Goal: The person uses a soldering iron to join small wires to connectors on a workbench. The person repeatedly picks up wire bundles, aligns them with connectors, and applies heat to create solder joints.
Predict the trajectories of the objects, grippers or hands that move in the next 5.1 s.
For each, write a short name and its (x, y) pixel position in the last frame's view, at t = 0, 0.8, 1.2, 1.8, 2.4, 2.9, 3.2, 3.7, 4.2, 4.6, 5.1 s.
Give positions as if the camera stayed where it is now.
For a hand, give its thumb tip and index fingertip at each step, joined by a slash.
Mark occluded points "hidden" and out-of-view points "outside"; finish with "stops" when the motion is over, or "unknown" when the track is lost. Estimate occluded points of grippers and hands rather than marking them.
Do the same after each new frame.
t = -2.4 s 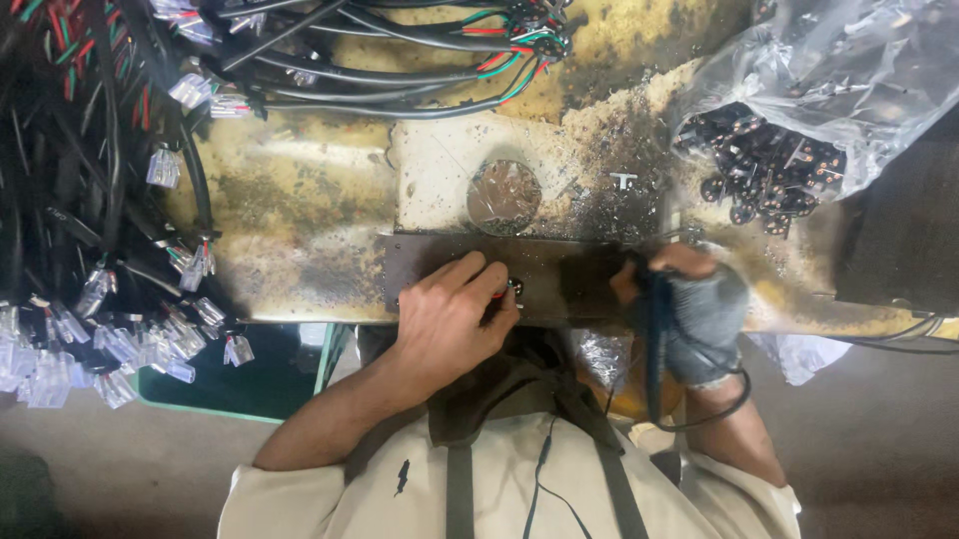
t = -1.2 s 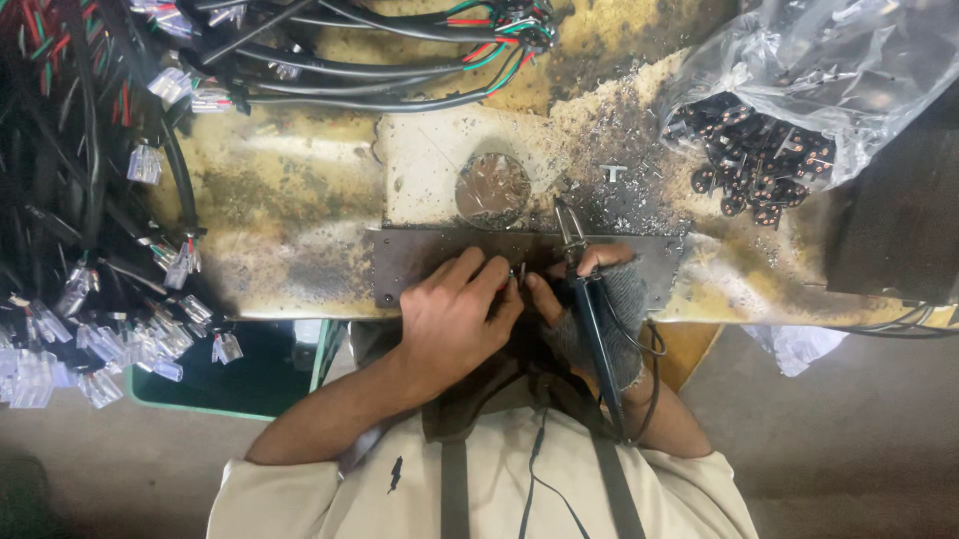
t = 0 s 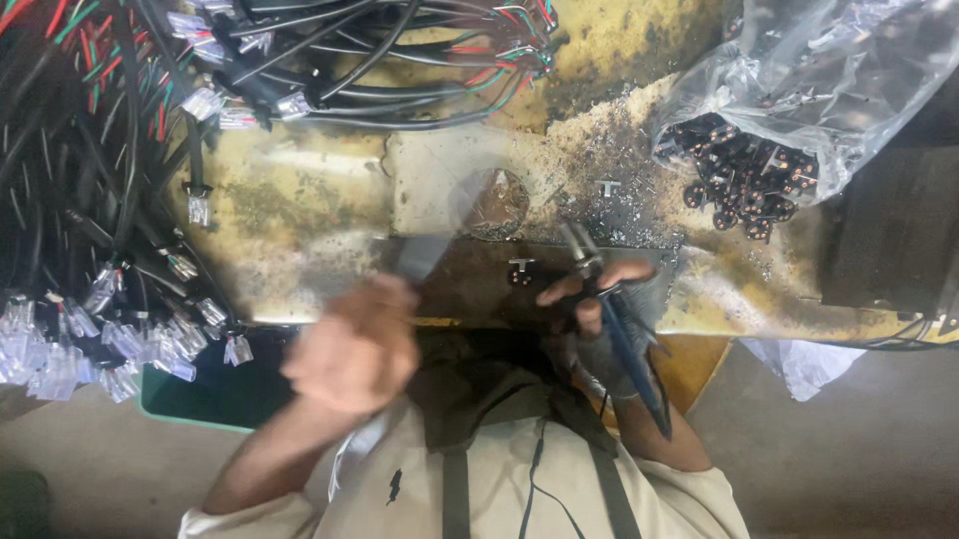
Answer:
soldering iron with dark blue handle: (616, 326) (574, 338) (579, 329) (583, 323) (586, 327) (573, 340) (551, 335) (608, 360) (581, 396) (603, 387) (620, 385)
black cable with clear plug and coloured wires: (412, 299) (443, 339) (440, 324) (443, 327) (444, 336) (415, 298) (429, 292) (439, 326) (441, 324) (449, 319) (451, 317)
left hand: (387, 253)/(374, 273) (491, 327)/(486, 321) (488, 300)/(482, 293) (493, 298)/(488, 292) (494, 316)/(494, 298) (464, 257)/(456, 250) (481, 257)/(469, 260) (500, 300)/(495, 291) stops
right hand: (586, 298)/(610, 278) (521, 301)/(562, 291) (517, 298)/(508, 293) (526, 291)/(571, 275) (519, 297)/(549, 282) (520, 291)/(562, 276) (506, 304)/(534, 288) (568, 328)/(595, 316) (557, 346)/(556, 352) (569, 345)/(575, 349) (582, 344)/(602, 343)

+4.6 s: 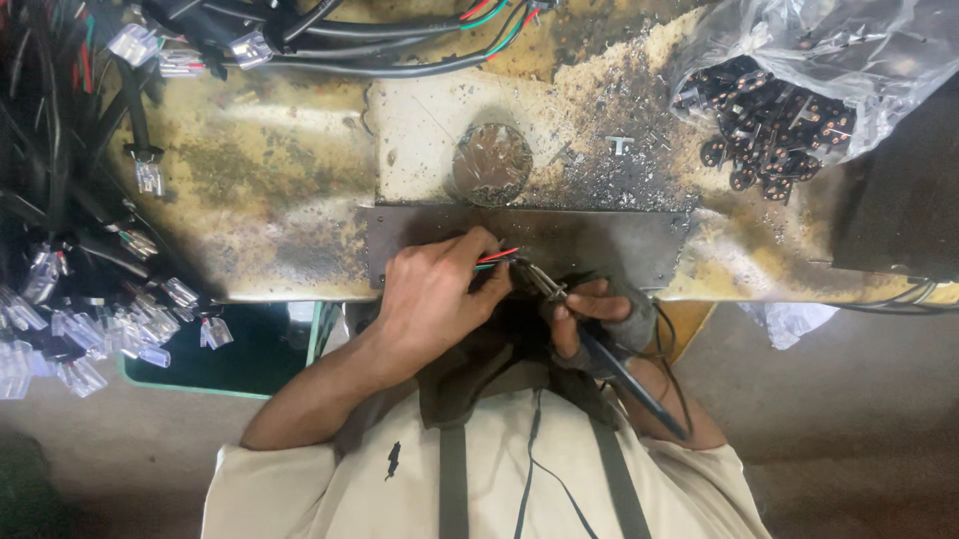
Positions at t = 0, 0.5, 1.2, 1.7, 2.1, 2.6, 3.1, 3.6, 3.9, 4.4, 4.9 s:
soldering iron with dark blue handle: (598, 347) (614, 344) (587, 357) (606, 346) (568, 335) (587, 319) (569, 309) (575, 301) (585, 305) (553, 310) (547, 314)
black cable with clear plug and coloured wires: (442, 286) (444, 284) (442, 284) (441, 286) (443, 283) (442, 281) (444, 297) (432, 292) (406, 257) (435, 304) (439, 304)
small round black connector: (509, 256) (510, 256) (510, 253) (510, 254) (511, 249) (510, 251) (508, 247) (499, 235) (494, 228) (503, 260) (500, 262)
left hand: (502, 270)/(488, 251) (501, 270)/(487, 254) (500, 267)/(488, 252) (499, 268)/(488, 251) (502, 264)/(491, 247) (498, 270)/(487, 246) (497, 275)/(497, 254) (485, 258)/(478, 255) (469, 205)/(457, 212) (482, 263)/(472, 269) (487, 292)/(485, 288)
right hand: (564, 305)/(570, 310) (577, 304)/(597, 302) (576, 312)/(582, 321) (564, 294)/(562, 300) (540, 314)/(527, 305) (526, 281)/(560, 271) (522, 277)/(549, 268) (517, 259)/(525, 258) (522, 270)/(541, 264) (508, 283)/(527, 266) (506, 290)/(525, 288)

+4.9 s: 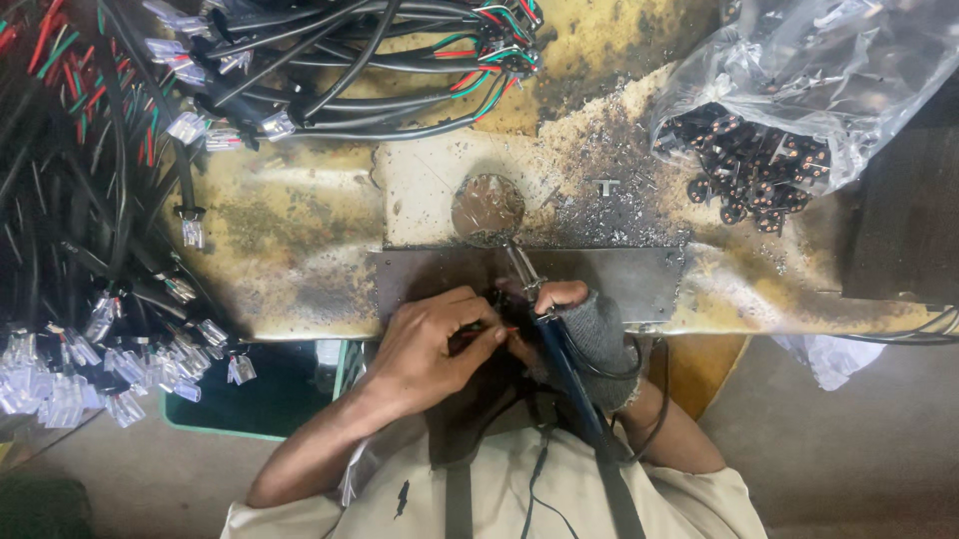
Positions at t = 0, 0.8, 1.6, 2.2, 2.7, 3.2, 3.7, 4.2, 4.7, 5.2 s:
soldering iron with dark blue handle: (559, 352) (609, 383) (603, 393) (604, 391) (608, 387) (607, 392) (728, 200) (628, 325) (603, 336) (582, 321)
left hand: (496, 331)/(494, 326) (507, 300)/(490, 307) (509, 300)/(496, 305) (512, 301)/(495, 305) (511, 299)/(496, 304) (509, 302)/(495, 305) (510, 294)/(493, 299) (512, 292)/(494, 295) (510, 289)/(492, 295) (506, 297)/(490, 300)
right hand: (517, 329)/(536, 327) (543, 359)/(559, 350) (582, 324)/(581, 327) (571, 345)/(581, 345) (553, 350)/(566, 345) (566, 345)/(579, 343) (712, 168)/(733, 162) (602, 298)/(616, 291) (593, 292)/(592, 270) (530, 289)/(573, 281)

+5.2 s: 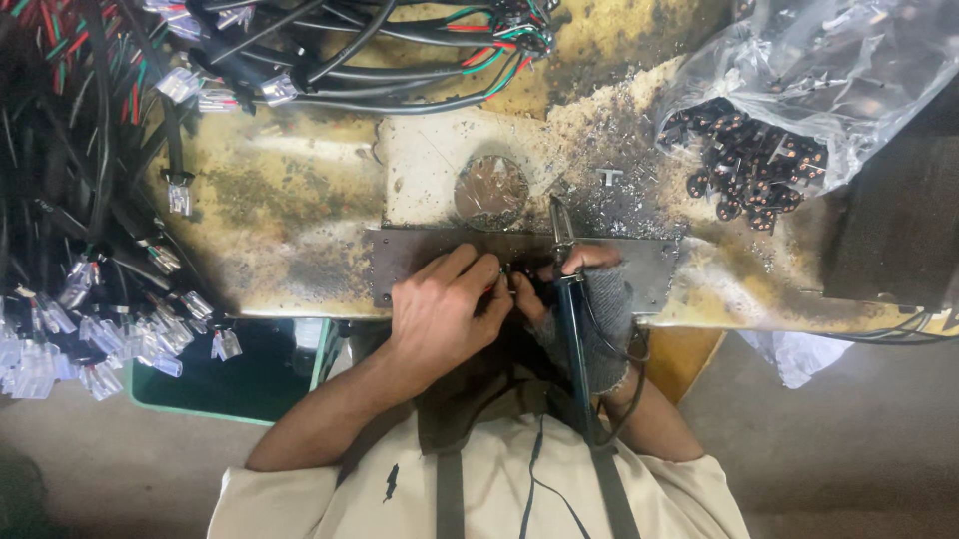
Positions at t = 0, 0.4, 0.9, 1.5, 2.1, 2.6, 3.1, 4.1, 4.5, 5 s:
soldering iron with dark blue handle: (572, 311) (571, 310) (576, 306) (629, 302) (605, 317) (597, 329) (599, 326) (544, 332) (518, 332) (583, 336)
black cable with clear plug and coloured wires: hidden hidden hidden (506, 316) (454, 316) (454, 320) (451, 315) (426, 273) (392, 327) (415, 328)
small round black connector: hidden hidden hidden (509, 270) (509, 270) (509, 270) hidden hidden (475, 286) (488, 279)
left hand: (499, 284)/(483, 286) (489, 283)/(463, 264) (220, 143)/(147, 42) (481, 356)/(481, 331) (499, 292)/(498, 280) (500, 297)/(495, 288) (502, 293)/(496, 283) (471, 237)/(466, 227) (450, 296)/(449, 285) (473, 297)/(469, 287)
right hand: (522, 277)/(566, 271) (521, 273)/(565, 271) (530, 264)/(562, 266) (579, 261)/(624, 255) (530, 285)/(577, 267) (528, 298)/(557, 287) (527, 294)/(543, 284) (514, 312)/(522, 303) (508, 302)/(503, 295) (535, 320)/(562, 289)

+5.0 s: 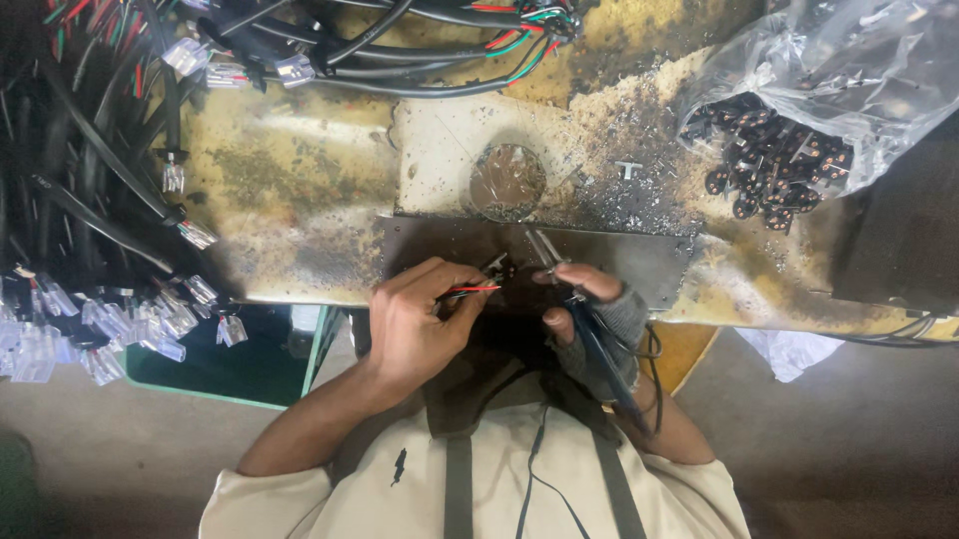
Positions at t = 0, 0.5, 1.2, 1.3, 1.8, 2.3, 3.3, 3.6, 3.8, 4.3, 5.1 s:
soldering iron with dark blue handle: (589, 329) (578, 318) (606, 356) (587, 366) (593, 369) (602, 364) (610, 359) (576, 339) (568, 339) (583, 336) (592, 316)
black cable with clear plug and coloured wires: (420, 316) (433, 306) (443, 303) (442, 303) (444, 302) (444, 301) (447, 303) (449, 302) (451, 299) (456, 291) (463, 291)
left hand: (479, 287)/(476, 276) (499, 280)/(489, 271) (503, 279)/(496, 269) (504, 280)/(495, 269) (505, 281)/(497, 271) (503, 279)/(494, 269) (505, 278)/(495, 269) (505, 278)/(497, 271) (509, 274)/(498, 269) (511, 272)/(497, 265) (515, 282)/(503, 263)
right hand: (541, 311)/(569, 282) (536, 297)/(587, 268) (581, 302)/(590, 302) (576, 308)/(585, 312) (564, 314)/(574, 312) (572, 308)/(576, 314) (588, 305)/(592, 305) (552, 321)/(551, 313) (549, 321)/(532, 309) (545, 304)/(553, 289) (533, 277)/(543, 277)

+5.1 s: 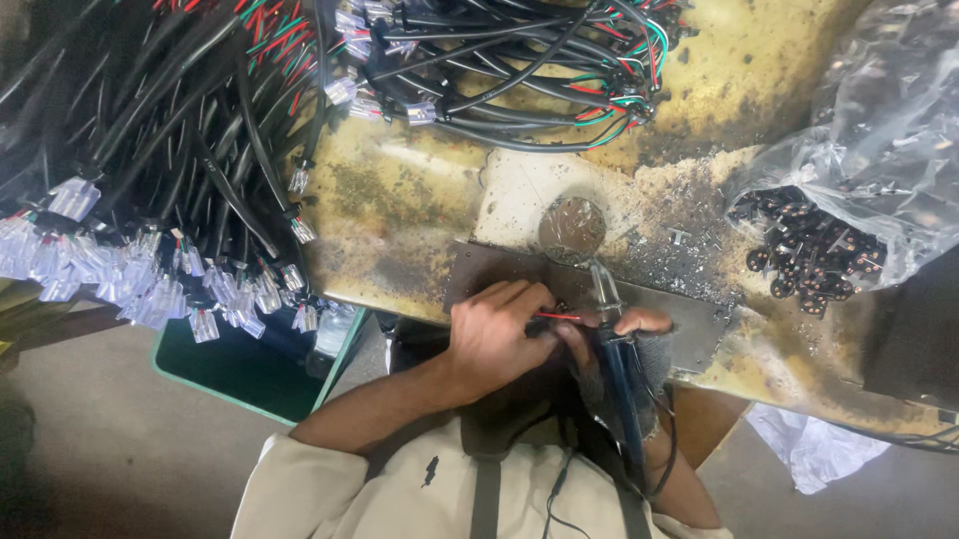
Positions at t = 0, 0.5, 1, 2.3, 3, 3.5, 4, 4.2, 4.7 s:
soldering iron with dark blue handle: (620, 374) (634, 382) (632, 374) (591, 371) (612, 392) (627, 417) (615, 429) (613, 428) (633, 415)
black cable with clear plug and coloured wires: (501, 329) (510, 335) (498, 340) (491, 352) (490, 334) (497, 334) stops
left hand: (553, 328)/(544, 308) (564, 324)/(563, 312) (555, 327)/(552, 320) (541, 329)/(541, 325) (547, 316)/(533, 315) (552, 322)/(537, 319) (551, 321)/(536, 319) (552, 321)/(535, 321) (554, 318)/(540, 314)
right hand: (567, 327)/(577, 329) (580, 326)/(582, 324) (573, 322)/(575, 321) (549, 330)/(586, 323) (574, 349)/(604, 332) (594, 364)/(607, 359) (619, 370)/(625, 370) (608, 365)/(615, 365) (610, 354)/(610, 355)

